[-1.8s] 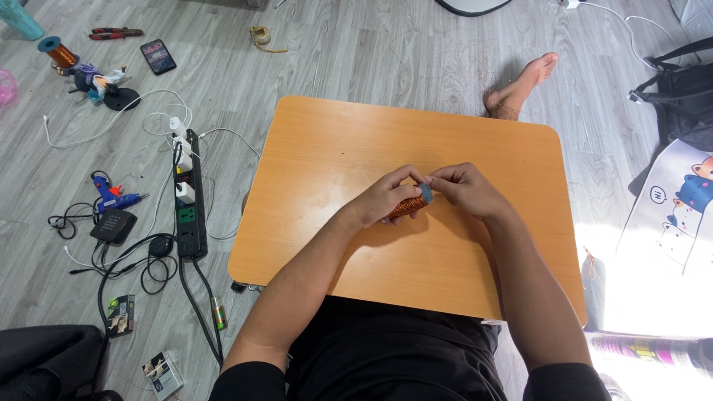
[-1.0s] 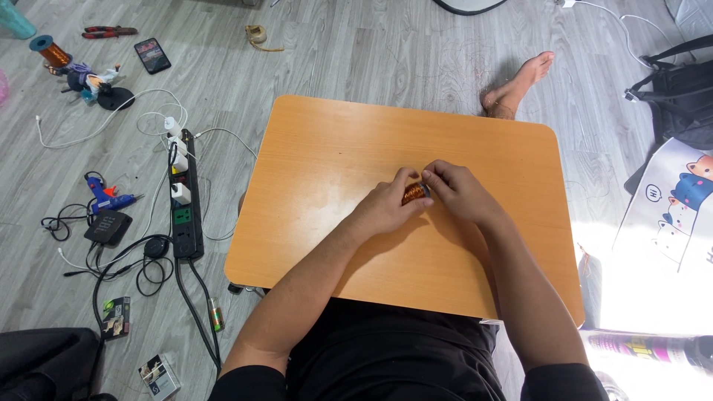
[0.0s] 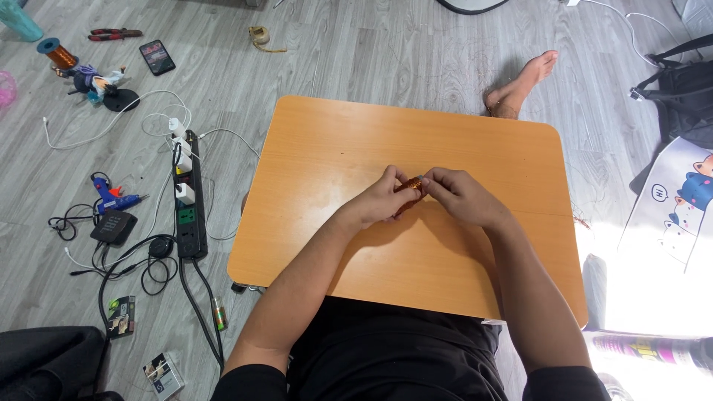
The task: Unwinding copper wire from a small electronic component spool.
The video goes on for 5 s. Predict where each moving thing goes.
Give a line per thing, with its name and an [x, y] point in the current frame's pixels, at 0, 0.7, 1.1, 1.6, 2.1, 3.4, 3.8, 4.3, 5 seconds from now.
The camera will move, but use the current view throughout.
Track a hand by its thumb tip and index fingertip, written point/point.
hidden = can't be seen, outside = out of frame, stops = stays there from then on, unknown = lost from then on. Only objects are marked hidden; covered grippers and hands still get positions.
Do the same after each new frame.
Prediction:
small spool of copper wire: [409, 188] [412, 212] [403, 189] [392, 162] [409, 210] [385, 153] [393, 181] [401, 166] [409, 216]
branching tangle of thin copper wire: [582, 222] [566, 202] [550, 194] [528, 187] [525, 187] [516, 189] [522, 187] [518, 188] [531, 185]
left hand: [419, 193]/[407, 183] [426, 196]/[414, 201] [421, 200]/[404, 187] [386, 143]/[389, 147] [418, 205]/[410, 201] [384, 145]/[382, 133] [394, 156]/[407, 164] [397, 153]/[401, 149] [418, 210]/[416, 210]
right hand: [424, 180]/[423, 195] [427, 181]/[443, 194] [425, 180]/[424, 191] [427, 174]/[417, 184] [422, 187]/[427, 196] [427, 181]/[419, 175] [431, 170]/[427, 178] [424, 175]/[426, 185] [444, 164]/[445, 178]

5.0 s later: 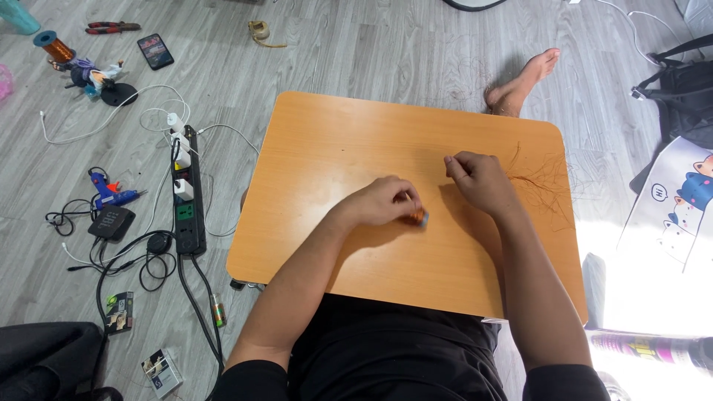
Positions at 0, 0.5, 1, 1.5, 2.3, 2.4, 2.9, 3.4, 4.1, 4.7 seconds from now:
small spool of copper wire: [411, 213] [397, 164] [410, 182] [396, 176] [426, 164] [420, 156] [411, 163] [430, 186] [417, 167] [416, 197]
branching tangle of thin copper wire: [535, 183] [525, 187] [522, 189] [526, 184] [523, 185] [522, 186] [524, 182] [526, 178] stops
left hand: [421, 207]/[418, 207] [403, 172]/[398, 152] [423, 169]/[421, 162] [391, 144]/[414, 167] [414, 164]/[421, 147] [411, 159]/[412, 140] [412, 175]/[414, 152] [412, 187]/[420, 170] [421, 184]/[405, 165] [416, 215]/[426, 184]
right hand: [447, 161]/[447, 175] [434, 192]/[429, 184] [421, 188]/[427, 201] [434, 173]/[457, 194] [438, 170]/[449, 185] [429, 166]/[442, 181] [431, 173]/[430, 173] [437, 168]/[436, 174] [430, 180]/[431, 179] [426, 182]/[429, 181]

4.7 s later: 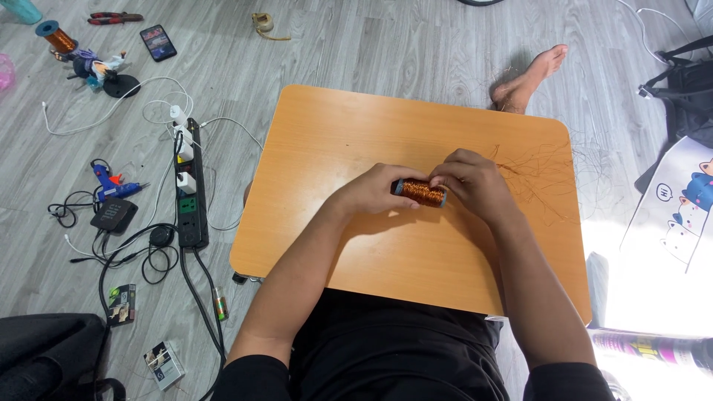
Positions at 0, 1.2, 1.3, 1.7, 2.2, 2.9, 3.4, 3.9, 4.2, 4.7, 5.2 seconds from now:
small spool of copper wire: [420, 193] [428, 191] [421, 176] [398, 134] [396, 133] [424, 184] [390, 134] [426, 194] [404, 147] [425, 181] [410, 149]
left hand: [419, 212]/[430, 181] [423, 210]/[431, 175] [416, 195]/[422, 159] [399, 151]/[389, 122] [404, 147]/[389, 121] [416, 201]/[426, 167] [399, 147]/[381, 129] [420, 212]/[424, 180] [400, 169]/[393, 142] [422, 191]/[425, 172] [404, 164]/[402, 142]
right hand: [430, 178]/[433, 178] [442, 164]/[442, 166] [447, 158]/[448, 163] [449, 159]/[445, 141] [450, 160]/[448, 160] [447, 160]/[446, 162] [436, 168]/[436, 169] [449, 155]/[445, 161] [439, 163]/[441, 165] [439, 166]/[435, 171] [438, 165]/[436, 164]

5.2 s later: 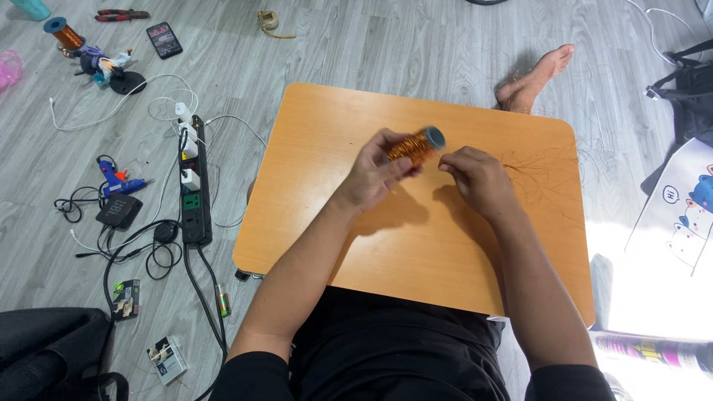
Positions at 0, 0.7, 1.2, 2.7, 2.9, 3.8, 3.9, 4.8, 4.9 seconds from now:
small spool of copper wire: [414, 148] [429, 187] [405, 141] [415, 161] [411, 166] [191, 91] [151, 86] [368, 106] [388, 113]
branching tangle of thin copper wire: [530, 169] [533, 170] [533, 170] [531, 169] [534, 169] [586, 142] [605, 157] [614, 198] [614, 198]
left hand: [408, 164]/[406, 141] [428, 205]/[426, 178] [409, 151]/[397, 135] [434, 173]/[426, 135] [420, 163]/[424, 162] [144, 83]/[184, 65] [102, 79]/[139, 58] [382, 103]/[394, 99] [406, 109]/[408, 112]
right hand: [443, 164]/[441, 164] [445, 162]/[440, 164] [444, 165]/[443, 166] [443, 165]/[442, 165] [444, 162]/[445, 163] [582, 148]/[582, 150] [603, 165]/[606, 166] [482, 149]/[425, 132] [437, 166]/[399, 153]

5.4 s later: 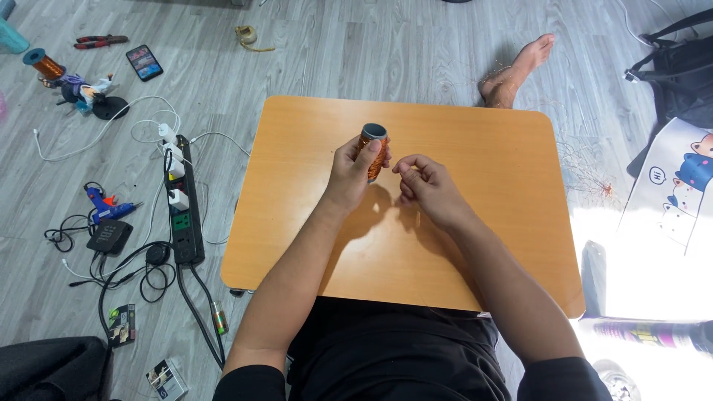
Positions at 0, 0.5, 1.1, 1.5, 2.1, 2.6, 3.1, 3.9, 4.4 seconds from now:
small spool of copper wire: [371, 151] [395, 167] [387, 155] [383, 150] [382, 146] [410, 187] [378, 147] [385, 150] [405, 175]
branching tangle of thin copper wire: [595, 183] [595, 183] [595, 183] [595, 183] [595, 183] [595, 183] [569, 204] hidden hidden
left hand: [379, 141]/[387, 144] [410, 172]/[391, 157] [382, 147]/[385, 147] [388, 159]/[384, 133] [393, 158]/[380, 128] [412, 205]/[417, 173] [387, 158]/[380, 131] [397, 165]/[382, 141] [411, 195]/[409, 161]
right hand: [403, 164]/[395, 168] [424, 173]/[411, 175] [413, 169]/[405, 168] [430, 166]/[419, 167] [416, 175]/[404, 169] [431, 157]/[426, 156] [412, 173]/[406, 171] [409, 175]/[410, 175] [427, 164]/[424, 167]

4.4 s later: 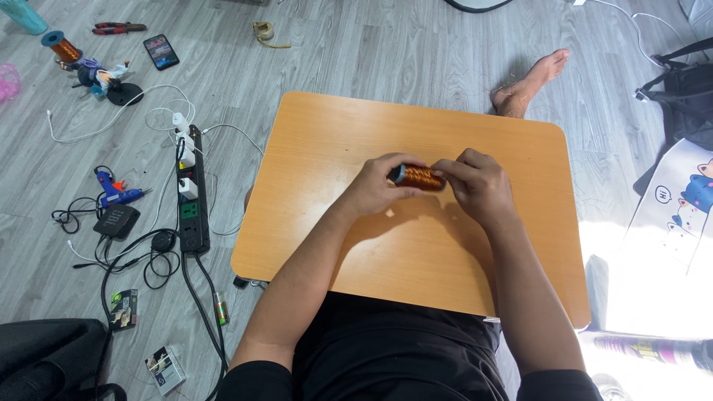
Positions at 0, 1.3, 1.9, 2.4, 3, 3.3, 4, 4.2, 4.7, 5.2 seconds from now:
small spool of copper wire: [419, 177] [408, 161] [412, 173] [397, 148] [375, 137] [344, 126] [386, 158] [409, 199] [362, 127] [420, 194]
branching tangle of thin copper wire: hidden [550, 171] [532, 154] [512, 159] [504, 162] [512, 159] [533, 150] [546, 157] [525, 161] [526, 144]
left hand: [424, 198]/[424, 163] [407, 178]/[400, 154] [413, 193]/[412, 160] [390, 153]/[388, 135] [376, 135]/[364, 122] [343, 120]/[328, 115] [397, 174]/[390, 148] [411, 215]/[422, 193] [367, 134]/[345, 129] [416, 211]/[425, 177]
right hand: [441, 168]/[438, 170] [436, 165]/[434, 168] [450, 159]/[445, 161] [432, 166]/[427, 162] [411, 187]/[406, 185] [427, 186]/[418, 183] [478, 152]/[477, 150] [506, 133]/[502, 131] [429, 188]/[422, 180] [446, 165]/[442, 166]

